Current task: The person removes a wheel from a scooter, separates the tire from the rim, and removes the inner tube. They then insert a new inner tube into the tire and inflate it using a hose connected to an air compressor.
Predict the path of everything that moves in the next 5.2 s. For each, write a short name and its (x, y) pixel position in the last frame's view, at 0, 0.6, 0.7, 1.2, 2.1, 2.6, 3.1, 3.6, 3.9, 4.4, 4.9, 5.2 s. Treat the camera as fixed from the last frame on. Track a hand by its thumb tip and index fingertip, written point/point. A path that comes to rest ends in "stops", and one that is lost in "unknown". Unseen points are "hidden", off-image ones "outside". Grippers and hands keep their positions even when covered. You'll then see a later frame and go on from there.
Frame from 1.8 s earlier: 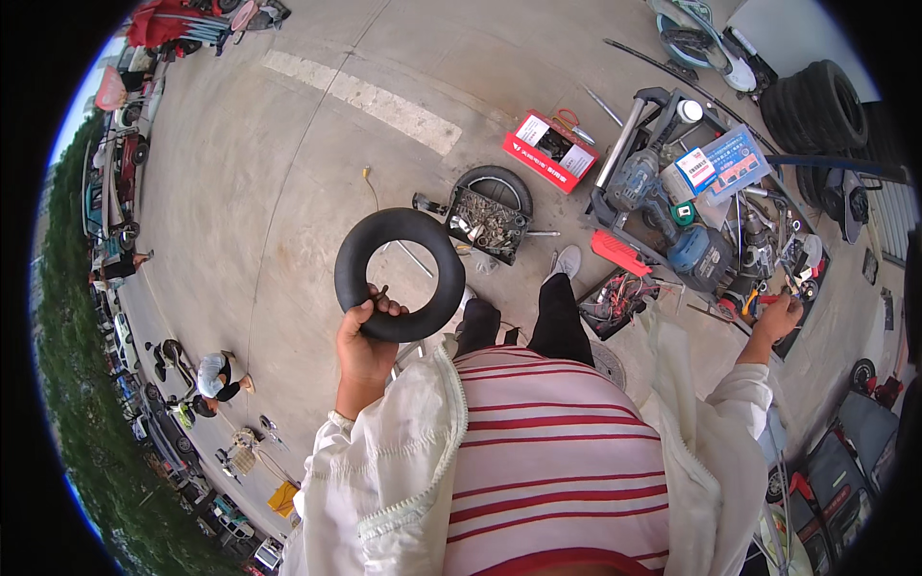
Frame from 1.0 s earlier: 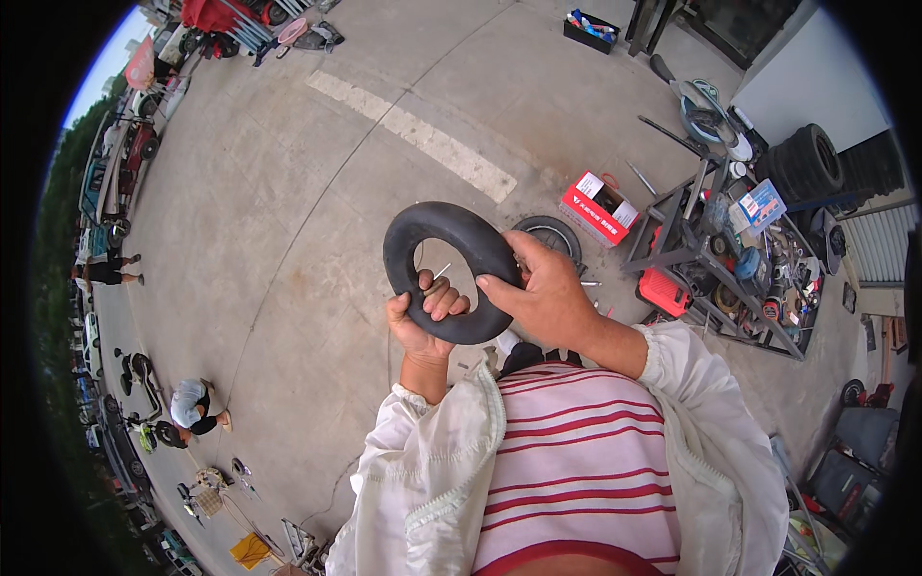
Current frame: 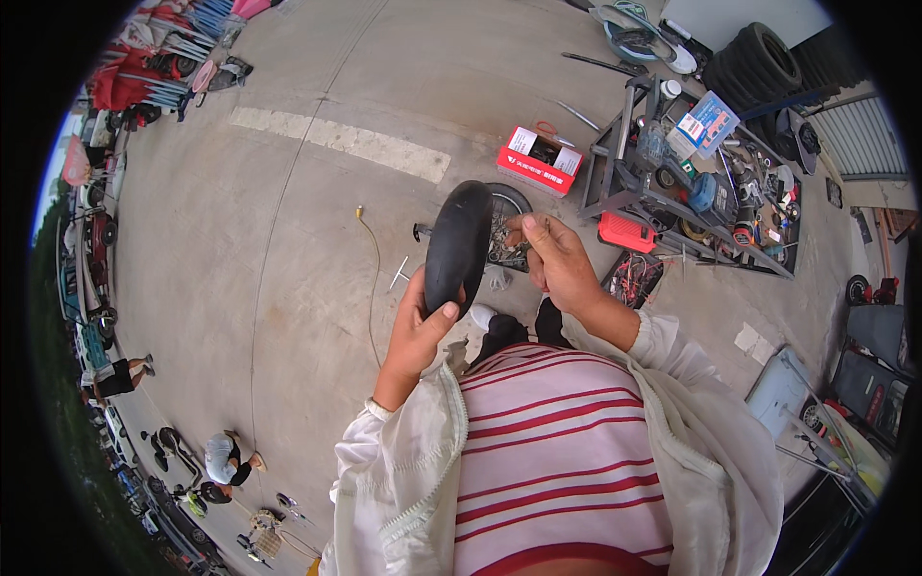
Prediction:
black rubber inner tube: (458, 249) (435, 288) (428, 289) (367, 333) (364, 323) (372, 315) (356, 314) (352, 336) (352, 333) (363, 334) (366, 346) (372, 360)
small red-handled valve tool: (546, 226) (493, 311) (486, 316) hidden hidden hidden hidden hidden hidden hidden hidden hidden
left hand: (454, 301)/(453, 269) (423, 308)/(442, 288) (411, 311)/(434, 292) (395, 342)/(370, 309) (355, 341)/(345, 325) (346, 356)/(330, 314) (347, 340)/(340, 333) (359, 342)/(348, 334) (363, 342)/(350, 332) (380, 347)/(348, 325) (386, 360)/(364, 320) (367, 362)/(398, 342)
right hand: (520, 223)/(508, 231) (440, 236)/(449, 271) (430, 248)/(442, 278) (387, 338)/(355, 309) (379, 296)/(372, 262) (389, 262)/(396, 253) (386, 304)/(364, 251) (367, 334)/(351, 317) (363, 341)/(349, 322) (378, 331)/(371, 314) (391, 333)/(378, 320) (398, 355)/(362, 349)

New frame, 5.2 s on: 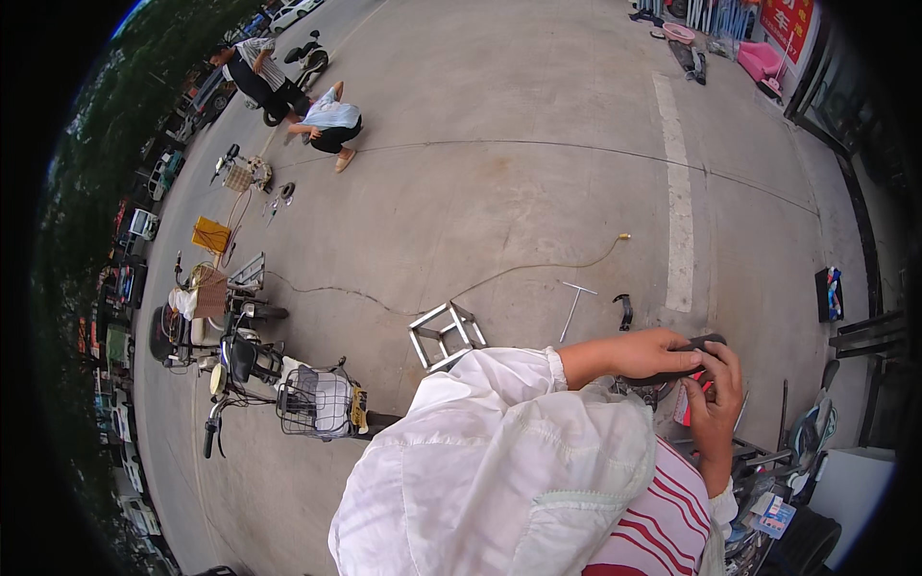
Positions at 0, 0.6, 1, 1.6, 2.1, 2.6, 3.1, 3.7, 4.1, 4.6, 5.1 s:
black rubber inner tube: (683, 357) (592, 294) (471, 316) (368, 223) (314, 168) (281, 181) (236, 190) (212, 183) (204, 206) (203, 188) (217, 186)
left hand: (700, 362)/(688, 371) (595, 299)/(598, 307) (435, 311)/(460, 322) (333, 243)/(359, 235) (314, 165)/(320, 168) (281, 178)/(284, 183) (235, 187)/(240, 190) (207, 185)/(214, 184) (198, 210)/(204, 207) (204, 187)/(205, 189) (216, 189)/(217, 188)
right hand: (693, 379)/(704, 354) (675, 349)/(679, 322) (654, 349)/(652, 339) (475, 204)/(474, 204) (400, 140)/(399, 148) (331, 132)/(334, 139) (276, 143)/(279, 147) (237, 154)/(239, 157) (230, 165)/(232, 168) (222, 172)/(224, 175) (217, 182)/(218, 186)

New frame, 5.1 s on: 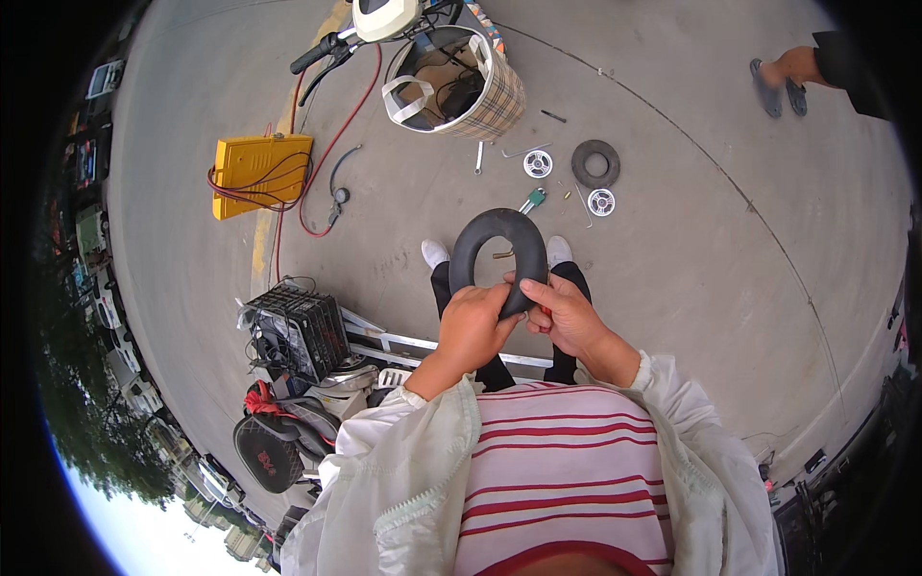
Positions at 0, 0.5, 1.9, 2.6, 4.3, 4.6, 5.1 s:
black rubber inner tube: (498, 264) (481, 218) (515, 205) (523, 193) (522, 230) stops
tire inflator with gauge and blue hose: (341, 194) (341, 194) (341, 193) (421, 210) (480, 213) (467, 225) (452, 227)
left hand: (519, 317)/(510, 299) (454, 239)/(467, 234) (361, 153)/(358, 147) (449, 181)/(454, 182) (509, 231)/(519, 226) (473, 209)/(470, 203) (433, 227)/(437, 221)
right hand: (529, 281)/(512, 281) (511, 239)/(494, 232) (519, 210)/(522, 209) (530, 203)/(529, 199) (523, 236)/(521, 235) stops

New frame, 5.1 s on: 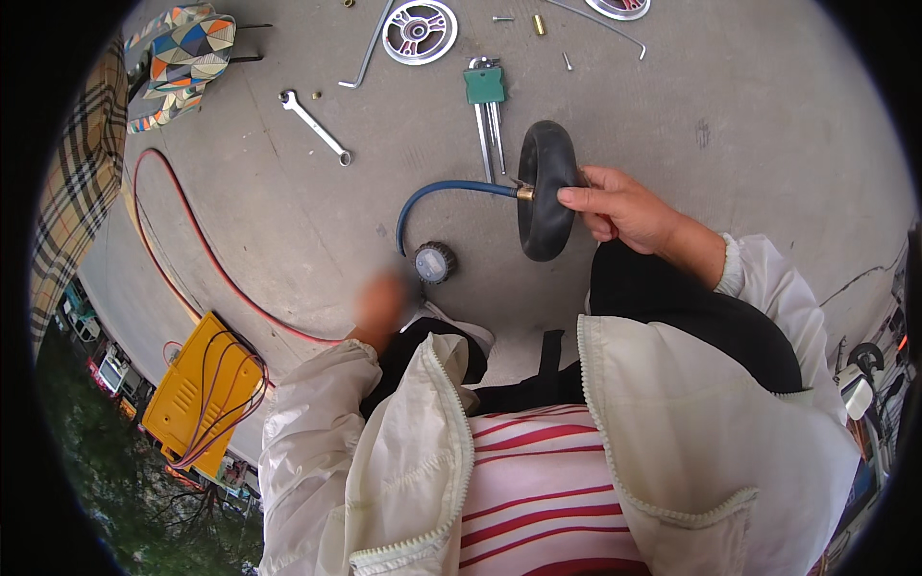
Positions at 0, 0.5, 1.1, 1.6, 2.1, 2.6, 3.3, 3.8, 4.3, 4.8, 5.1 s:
black rubber inner tube: (547, 190) (547, 191) (544, 193) (544, 191) (556, 197) (557, 180) (566, 175) (582, 177) (589, 173) (582, 152) (582, 152)
tire inflator with gauge and blue hose: (431, 261) (433, 260) (433, 262) (484, 188) (411, 273) (439, 277) (449, 273) (462, 273) (465, 271) (474, 265) (479, 264)
small red-handled valve tool: hidden hidden hidden hidden (633, 224) (631, 224) (634, 218) (633, 217) (635, 220) (649, 210) (649, 209)
left hand: (400, 291)/(399, 278) (405, 286)/(403, 272) (406, 287)/(404, 278) (484, 211)/(468, 180) (520, 235)/(505, 227) (541, 261)/(537, 242) (549, 258)/(552, 236) (564, 260)/(568, 236) (568, 251)/(569, 232) (457, 272)/(445, 223) (442, 302)/(438, 259)
right hand: (562, 193)/(559, 201) (561, 195)/(554, 198) (557, 201)/(548, 199) (568, 187)/(558, 194) (607, 197)/(587, 192) (622, 207)/(590, 185) (629, 199)/(601, 173) (631, 194)/(613, 181) (634, 194)/(618, 182) (633, 183)/(620, 167) (629, 174)/(609, 162)

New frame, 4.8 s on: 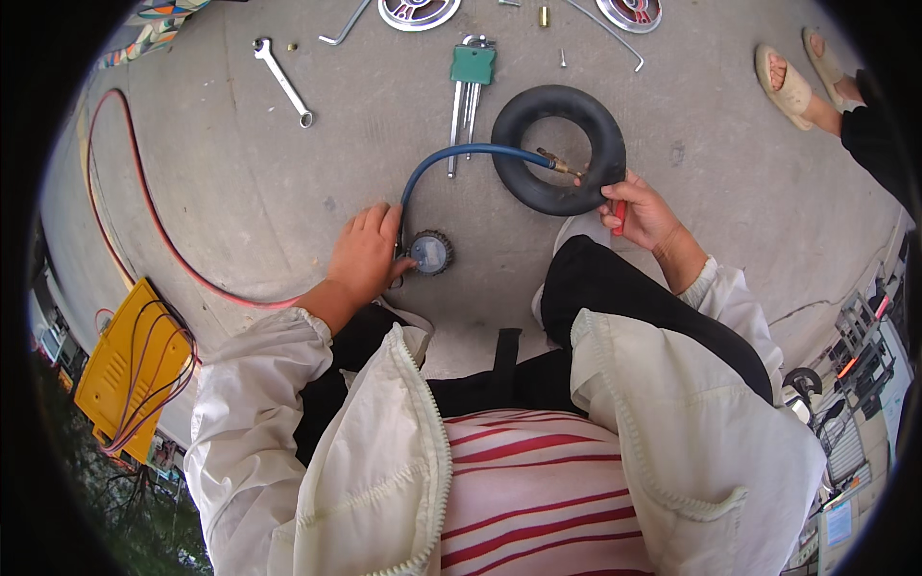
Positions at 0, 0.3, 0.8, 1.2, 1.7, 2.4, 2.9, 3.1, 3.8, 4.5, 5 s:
black rubber inner tube: (559, 150) (560, 149) (560, 149) (558, 147) (557, 146) (556, 148) (554, 149) (549, 147) (514, 162) (546, 157) (515, 138)
tire inflator with gauge and blue hose: (426, 251) (429, 250) (426, 250) (424, 253) (424, 251) (424, 252) (442, 253) (443, 252) (439, 247) (463, 246) (463, 246)
small red-handled valve tool: (618, 217) (620, 216) (620, 218) (619, 221) (617, 223) (618, 225) hidden hidden hidden hidden (609, 187)
left hand: (406, 257)/(402, 202) (386, 287)/(387, 240) (370, 264)/(372, 251) (369, 261)/(373, 248) (369, 262)/(373, 243) (369, 261)/(373, 244) (481, 195)/(467, 163) (533, 166)/(515, 146) (519, 176)/(523, 153) (467, 79)/(530, 94) (488, 96)/(495, 87)
right hand: (606, 189)/(595, 171) (606, 179)/(585, 164) (604, 179)/(583, 164) (606, 184)/(581, 162) (610, 184)/(574, 167) (607, 186)/(572, 169) (593, 193)/(566, 180) (585, 190)/(562, 181) (581, 196)/(555, 169) (586, 177)/(557, 152) (603, 140)/(578, 116)

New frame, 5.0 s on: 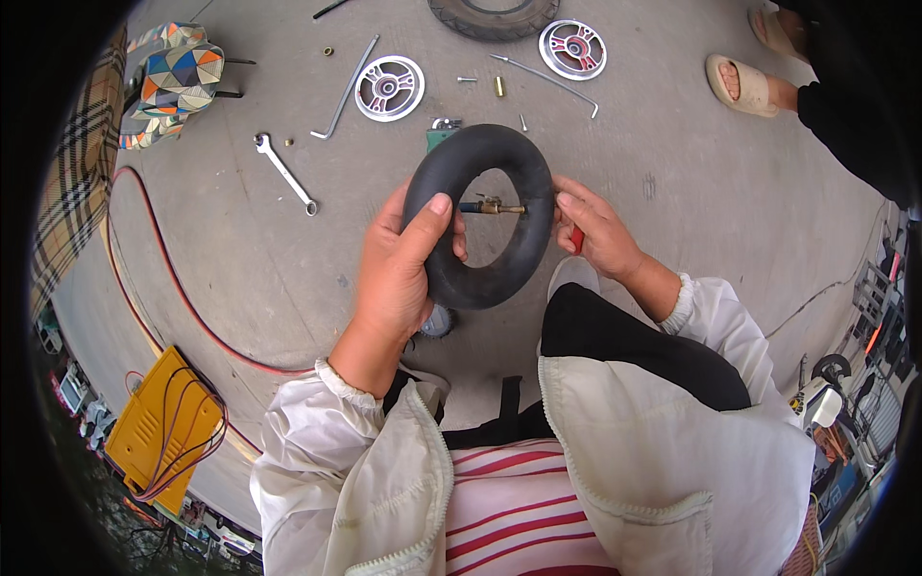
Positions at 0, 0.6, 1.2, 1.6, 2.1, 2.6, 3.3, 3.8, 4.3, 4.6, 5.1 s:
black rubber inner tube: (480, 216) (497, 228) (525, 251) (525, 253) (503, 232) (518, 226) (528, 211) (531, 210) (528, 210) (524, 208) (531, 201)
small red-handled valve tool: (576, 239) (577, 249) (583, 244) (587, 241) (591, 237) (591, 242) (590, 249) (591, 247) (593, 245) (596, 247) (594, 254)
left hand: (441, 194)/(452, 179) (438, 192)/(474, 185) (521, 324)/(502, 252) (510, 320)/(495, 250) (452, 258)/(472, 205) (479, 219)/(496, 197) (396, 354)/(390, 312) (379, 336)/(379, 324) (382, 342)/(379, 324) (381, 339)/(380, 323) (415, 334)/(399, 305)
right hand: (562, 199)/(540, 178) (553, 199)/(530, 204) (547, 215)/(531, 176) (546, 218)/(534, 175) (566, 188)/(542, 183) (573, 178)/(550, 200) (579, 177)/(562, 202) (581, 177)/(562, 203) (583, 176)/(562, 207) (586, 172)/(559, 213) (584, 180)/(560, 225)

